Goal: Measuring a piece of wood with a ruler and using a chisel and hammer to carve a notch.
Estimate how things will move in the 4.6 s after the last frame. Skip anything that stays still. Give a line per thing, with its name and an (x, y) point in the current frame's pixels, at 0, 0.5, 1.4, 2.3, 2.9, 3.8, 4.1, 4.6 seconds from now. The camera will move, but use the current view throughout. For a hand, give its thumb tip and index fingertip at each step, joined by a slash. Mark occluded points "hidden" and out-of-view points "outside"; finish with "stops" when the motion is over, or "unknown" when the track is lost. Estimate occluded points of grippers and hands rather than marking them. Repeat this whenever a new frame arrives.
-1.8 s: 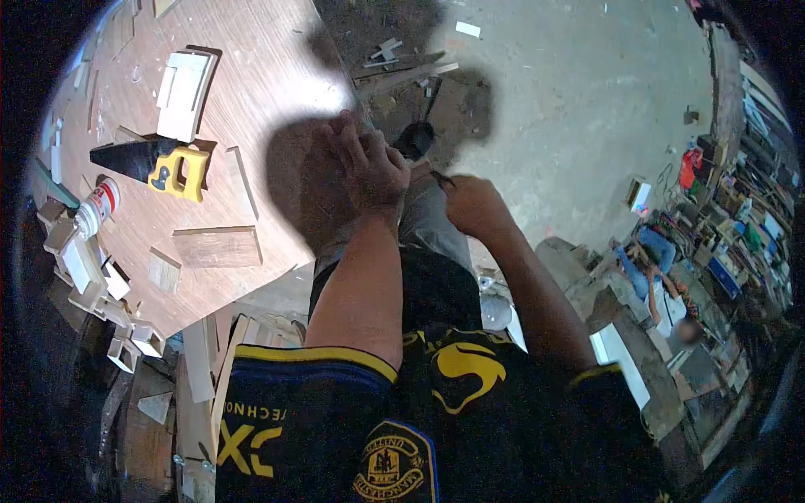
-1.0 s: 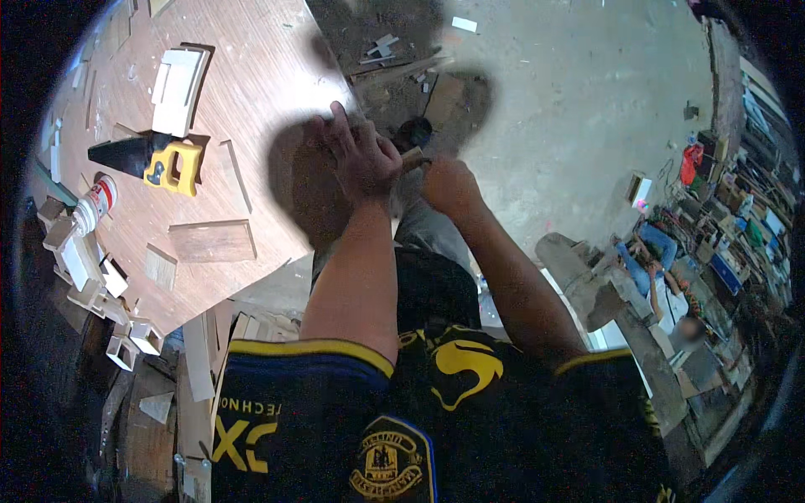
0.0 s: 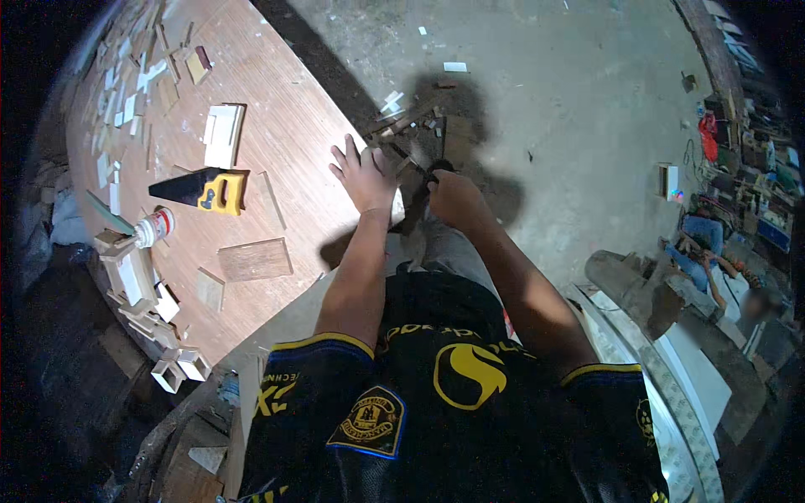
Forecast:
long thin saw-blade knife with black handle: (415, 167) (405, 186) (299, 284) (241, 255) (325, 152) (143, 151) (90, 119) (90, 185)
thick plywood strip with pale end: (384, 158) (378, 196) (300, 259) (280, 287) (214, 326) (236, 333) (254, 322) (238, 342)
left hand: (379, 153)/(373, 151) (381, 197)/(375, 199) (286, 276)/(327, 246) (266, 294)/(308, 289) (194, 345)/(232, 303) (227, 371)/(257, 305) (247, 356)/(275, 302) (244, 357)/(256, 313)
right hand: (429, 192)/(435, 186) (433, 220)/(430, 199) (371, 361)/(348, 321) (322, 332)/(293, 314) (377, 236)/(365, 184) (306, 235)/(257, 195) (231, 317)/(222, 259) (228, 313)/(226, 296)

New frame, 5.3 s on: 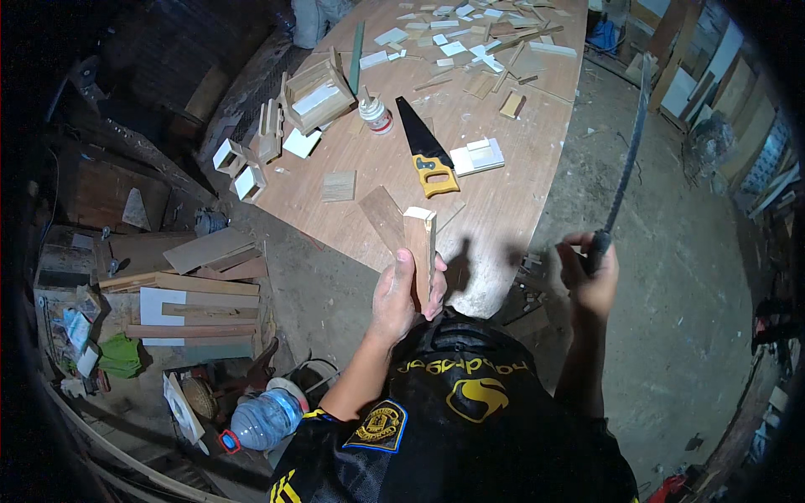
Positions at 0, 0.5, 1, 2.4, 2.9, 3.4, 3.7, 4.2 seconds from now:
long thin saw-blade knife with black handle: (628, 170) (588, 176) (475, 150) (503, 178) (493, 184) (431, 219) (423, 229) (392, 221)
thick plywood strip with pale end: (420, 257) (452, 256) (434, 284) (435, 267) (424, 267) (417, 257) (414, 266) (361, 255)
left hand: (396, 247)/(442, 266) (415, 242)/(460, 268) (426, 268)/(431, 314) (405, 251)/(438, 283) (395, 256)/(429, 285) (451, 273)/(443, 253) (445, 275)/(441, 272) (386, 257)/(389, 247)
right hand: (559, 249)/(572, 239) (543, 265)/(556, 265) (494, 278)/(490, 262) (529, 263)/(512, 278) (512, 274)/(508, 239) (474, 307)/(480, 239) (458, 311)/(463, 248) (428, 291)/(422, 274)

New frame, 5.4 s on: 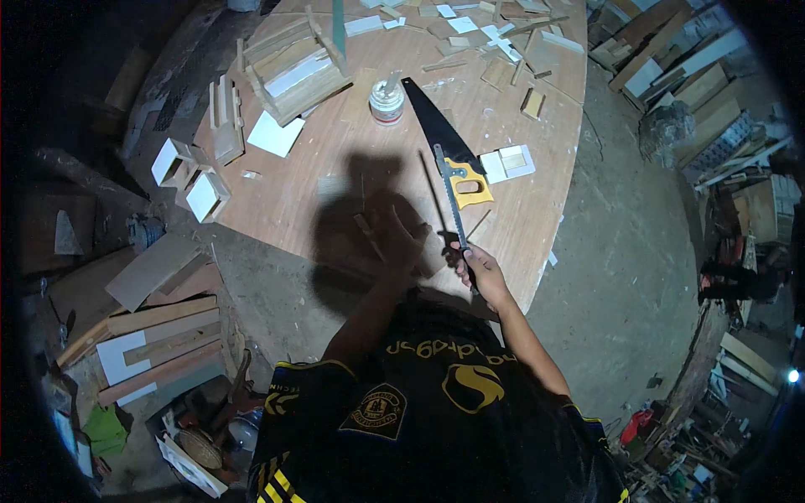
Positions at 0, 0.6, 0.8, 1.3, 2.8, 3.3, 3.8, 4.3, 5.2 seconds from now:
long thin saw-blade knife with black handle: (454, 211) (462, 216) (468, 214) (444, 209) (420, 226) (419, 230) (427, 243) (402, 213) (393, 228)
wooden sanding board with reddish sandpaper: (392, 211) (421, 224) (422, 220) (426, 211) (436, 219) (425, 222) (378, 225) (358, 218) (370, 231)
left hand: (423, 225)/(392, 204) (439, 225)/(405, 197) (442, 231)/(411, 203) (418, 217)/(403, 196) (378, 215)/(413, 201) (374, 219)/(402, 208) (335, 211)/(390, 190) (310, 213)/(389, 181) (324, 224)/(387, 196)
right hand: (466, 253)/(454, 245) (471, 259)/(462, 253) (476, 257)/(465, 251) (471, 257)/(473, 239) (484, 272)/(491, 264) (482, 274)/(488, 267) (488, 282)/(494, 277) (451, 282)/(444, 290) (439, 270)/(428, 274)

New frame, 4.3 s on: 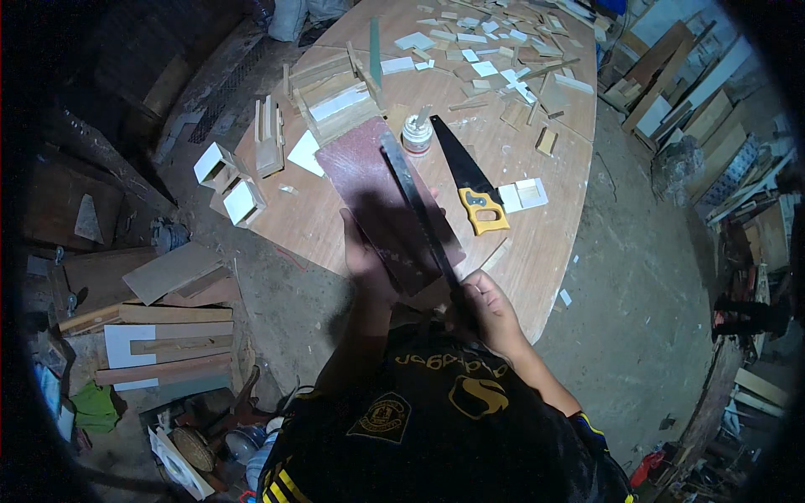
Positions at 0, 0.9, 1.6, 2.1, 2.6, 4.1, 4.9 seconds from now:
long thin saw-blade knife with black handle: (424, 220) (415, 241) (513, 255) (511, 237) (496, 224) (451, 238) (449, 252)
wooden sanding board with reddish sandpaper: (390, 206) (401, 219) (456, 254) (456, 243) (471, 252) stops
narrow plywood strip: (494, 255) (494, 255) hidden hidden (509, 260) (482, 257) (471, 254)
left hand: (346, 210)/(415, 189) (356, 224)/(412, 204) (424, 247)/(438, 252) (451, 256)/(435, 245) (499, 272)/(496, 267) (479, 278)/(480, 269) (471, 284)/(472, 271)
right hand: (466, 283)/(459, 292) (455, 281)/(444, 285) (528, 282)/(523, 292) (527, 264)/(523, 273) (530, 272)/(537, 264) (505, 279)/(514, 270) (510, 291)/(517, 280)

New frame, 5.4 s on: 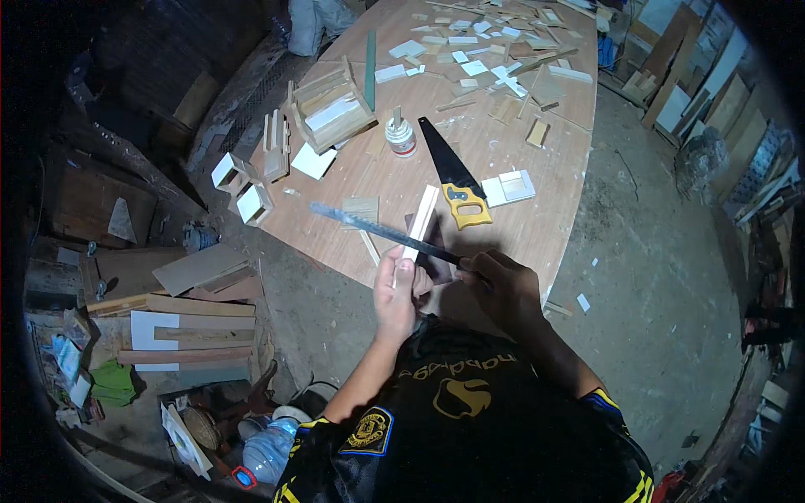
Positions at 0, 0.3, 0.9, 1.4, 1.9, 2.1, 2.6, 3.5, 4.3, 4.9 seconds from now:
long thin saw-blade knife with black handle: (392, 236) (390, 234) (401, 208) (385, 220) (484, 176) (496, 171) (449, 189) (440, 207) (442, 215) (428, 227)
narrow plywood strip: (416, 233) (424, 235) (441, 239) (420, 248) (435, 256) (409, 244) (391, 252) (393, 261) (420, 262) (429, 262)
left hand: (420, 265)/(427, 258) (420, 264)/(427, 258) (424, 269)/(432, 253) (407, 273)/(417, 257) (412, 273)/(423, 260) (410, 268)/(420, 253) (370, 254)/(408, 258) (381, 265)/(413, 277) unknown
right hand: (467, 276)/(472, 266) (471, 275)/(470, 263) (466, 273)/(465, 271) (460, 269)/(454, 268) (500, 259)/(493, 256) (488, 247)/(480, 225) (457, 274)/(455, 259) (460, 283)/(452, 279) (474, 271)/(463, 279) (467, 276)/(460, 285)

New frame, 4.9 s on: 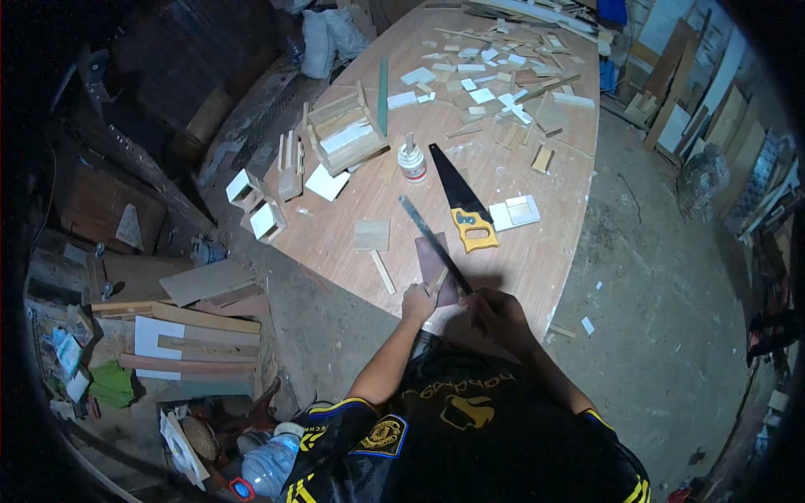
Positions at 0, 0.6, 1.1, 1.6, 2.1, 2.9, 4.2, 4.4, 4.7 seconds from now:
long thin saw-blade knife with black handle: (438, 249) (435, 256) (432, 254) (425, 268) (425, 277) (422, 272) stops
narrow plywood strip: (436, 284) (451, 273) stops
left hand: (437, 284)/(427, 288) (467, 294)/(479, 296) (463, 288)/(476, 289) (420, 264)/(434, 261) (326, 238)/(338, 228) (390, 254)/(400, 250) (437, 284)/(442, 286) (448, 295)/(453, 295) (425, 273)/(431, 273)
right hand: (475, 295)/(467, 304) (471, 308)/(475, 287) (465, 309)/(475, 283) (461, 315)/(469, 294) (459, 322)/(470, 312) (459, 315)/(469, 305) stops

